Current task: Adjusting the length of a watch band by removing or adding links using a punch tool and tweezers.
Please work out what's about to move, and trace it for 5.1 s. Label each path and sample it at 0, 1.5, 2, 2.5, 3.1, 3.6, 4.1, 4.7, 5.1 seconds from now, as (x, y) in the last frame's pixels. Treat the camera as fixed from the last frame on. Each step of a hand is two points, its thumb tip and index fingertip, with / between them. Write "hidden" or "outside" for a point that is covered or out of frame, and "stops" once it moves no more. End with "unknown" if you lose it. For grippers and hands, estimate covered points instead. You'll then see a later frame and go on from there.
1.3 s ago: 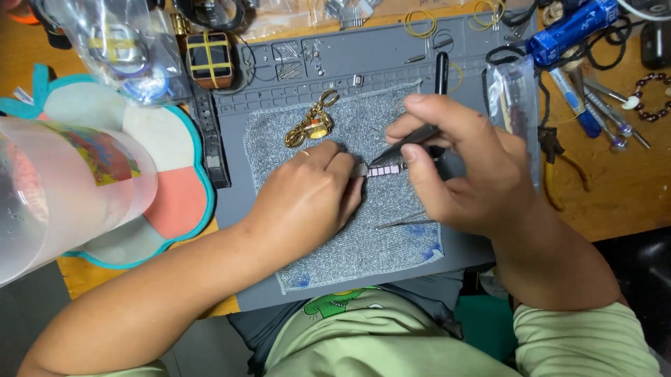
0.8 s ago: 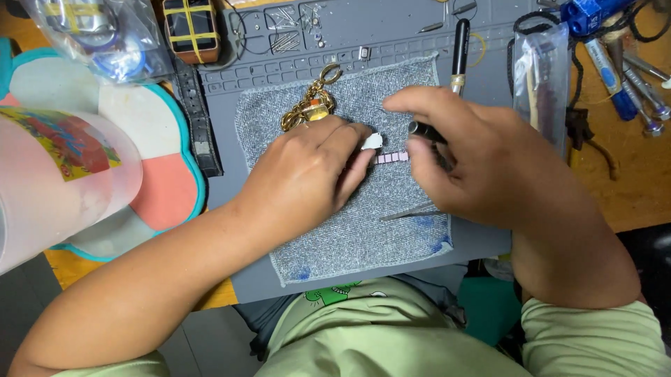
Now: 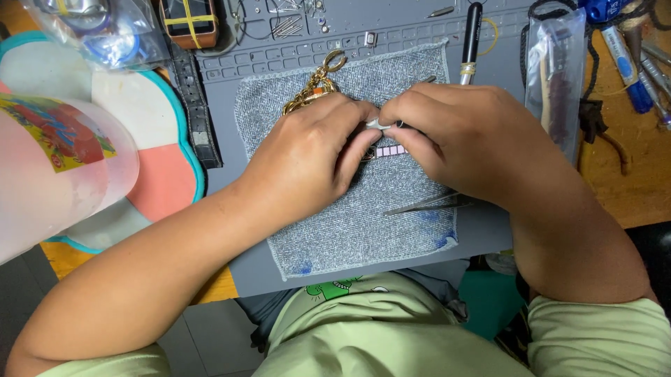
dark pen-shaped punch tool: hidden (421, 115) (422, 111) (424, 121) (435, 149) (455, 129) (448, 130) (431, 135) (429, 155)
left hand: (376, 133)/(376, 118) (375, 126)/(372, 123) (369, 124)/(371, 115) (339, 147)/(334, 146) (350, 154)/(337, 162) (328, 156)/(326, 166) (366, 174)/(329, 170) (369, 177)/(320, 166) (362, 165)/(323, 167)
right hand: (396, 130)/(391, 124) (401, 124)/(396, 117) (404, 121)/(396, 111) (405, 125)/(402, 120) (412, 161)/(408, 133) (428, 132)/(445, 130) (474, 130)/(439, 107) (443, 136)/(424, 115) (431, 174)/(421, 138)

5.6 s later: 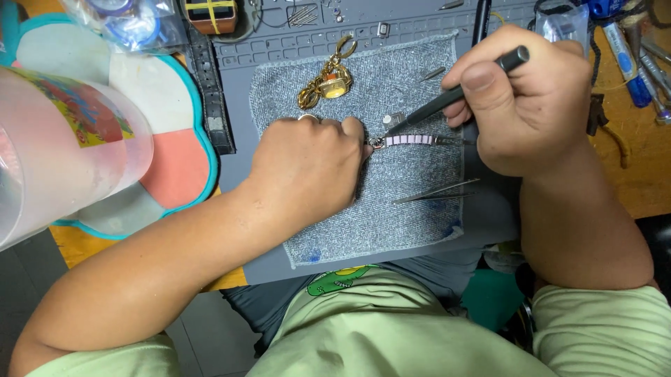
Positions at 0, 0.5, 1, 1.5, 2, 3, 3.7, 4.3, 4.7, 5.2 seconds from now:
dark pen-shaped punch tool: (453, 95) (463, 88) (453, 81) (447, 72) (448, 72) (452, 91) (483, 76) (464, 68) (471, 87) (472, 70)
small metal tool bit: (433, 73) (433, 73) (433, 73) (433, 73) (433, 73) (433, 73) (433, 73) (434, 70) (439, 91) (433, 88)
left hand: (357, 145)/(333, 156) (375, 153)/(346, 147) (370, 151)/(352, 152) (367, 150)/(351, 152) (369, 148)/(351, 151) (365, 153)/(346, 147) (368, 150)/(356, 152) (368, 155)/(350, 159) (372, 160)/(354, 162) (375, 163)/(355, 165)
right hand: (471, 59)/(449, 77) (476, 49)/(451, 70) (467, 34)/(446, 65) (461, 25)/(464, 31) (466, 23)/(468, 31) (461, 74)/(476, 63) (463, 86)/(465, 85) (446, 74)/(450, 70) (441, 100)/(454, 73) outside

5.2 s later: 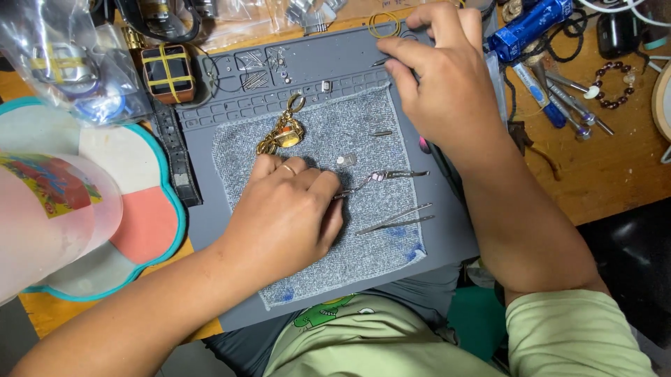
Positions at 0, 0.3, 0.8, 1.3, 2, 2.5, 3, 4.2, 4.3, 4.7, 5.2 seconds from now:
watch with pink link band: (343, 194) (344, 194) (345, 195) (344, 186) (345, 183) (341, 181) (340, 177) (331, 170) stops
small metal tool bit: (381, 62) (379, 62) (363, 140) (353, 182) (354, 180) (356, 177) (357, 173) hidden hidden hidden hidden
left hand: (338, 202)/(320, 205) (339, 205)/(321, 208) (342, 202)/(327, 207) (342, 195)/(334, 196) (344, 192)/(341, 192) (345, 188)/(343, 191) (341, 184)/(341, 188) (332, 177)/(344, 186) (331, 177)/(343, 187) stops
right hand: (392, 58)/(382, 45) (389, 59)/(392, 60) (376, 140)/(362, 139) (363, 185)/(357, 182) (366, 185)/(359, 183) (359, 181)/(357, 179) (364, 166)/(366, 158) (347, 176)/(350, 175) (346, 176)/(348, 176) (342, 175)/(351, 178) (343, 175)/(347, 173)

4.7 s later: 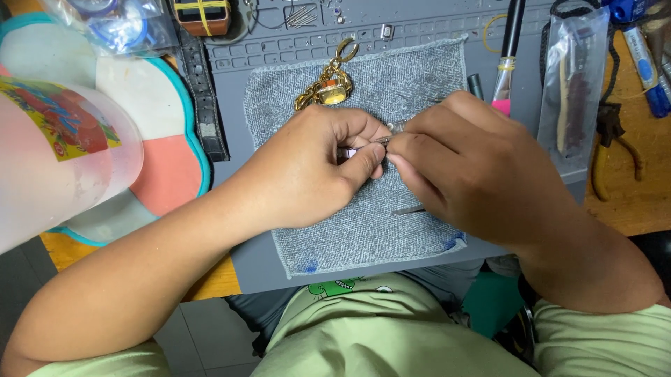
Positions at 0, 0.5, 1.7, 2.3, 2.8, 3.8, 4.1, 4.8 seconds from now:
left hand: (378, 152)/(394, 161) (375, 150)/(390, 163) (382, 153)/(391, 172) (382, 155)/(387, 165) (383, 155)/(389, 164) (375, 156)/(396, 148) (376, 156)/(390, 144) (371, 149)/(390, 144)
right hand: (395, 152)/(405, 157) (395, 152)/(401, 151) (394, 149)/(416, 159) (425, 155)/(419, 127) (412, 158)/(421, 158) (407, 156)/(421, 163) (432, 167)/(441, 174) (412, 154)/(427, 180)

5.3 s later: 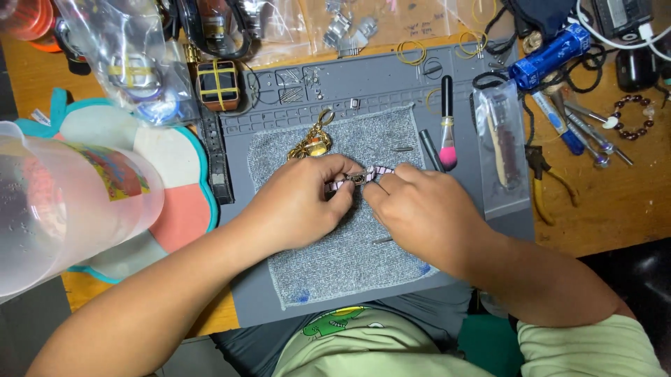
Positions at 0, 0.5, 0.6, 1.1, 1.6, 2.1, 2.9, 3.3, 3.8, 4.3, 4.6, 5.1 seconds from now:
watch with pink link band: (358, 178) (358, 179) (358, 179) (357, 183) (359, 183) (369, 183) (377, 183) (368, 192) (365, 206) (354, 203) stops
left hand: (345, 186)/(359, 179) (343, 188)/(357, 179) (344, 188)/(358, 179) (346, 191)/(359, 184) (353, 193)/(364, 186) (363, 190)/(376, 189) (372, 194)/(386, 177) (368, 205)/(364, 192) (350, 210)/(343, 212) (335, 212)/(323, 200) (330, 218)/(309, 190) (354, 215)/(344, 201)
right hand: (387, 196)/(387, 205) (387, 194)/(395, 205) (389, 193)/(399, 207) (390, 135)/(399, 147) (434, 143)/(401, 138) (380, 200)/(374, 171) (388, 202)/(393, 183) (393, 202)/(396, 186) (415, 200)/(411, 193) (430, 187)/(426, 183) (422, 203)/(409, 193) (371, 204)/(368, 204)

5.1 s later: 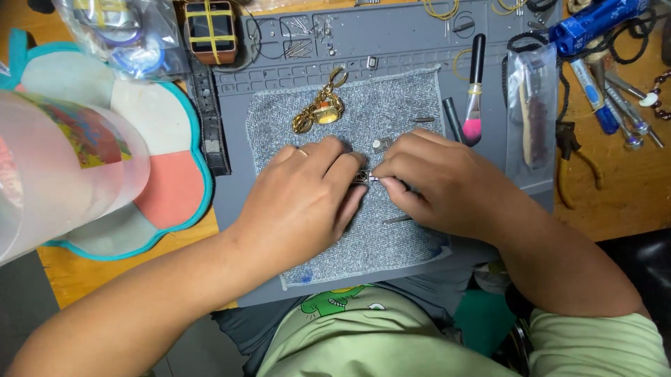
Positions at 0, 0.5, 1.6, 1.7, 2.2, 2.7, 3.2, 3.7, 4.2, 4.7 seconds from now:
left hand: (361, 188)/(351, 173) (358, 180)/(345, 174) (359, 179)/(342, 178) (359, 179)/(342, 178) (358, 180)/(341, 179) (358, 181)/(341, 180) (356, 182)/(339, 183) (357, 182)/(341, 181) (359, 182)/(347, 178) (357, 181)/(346, 179)

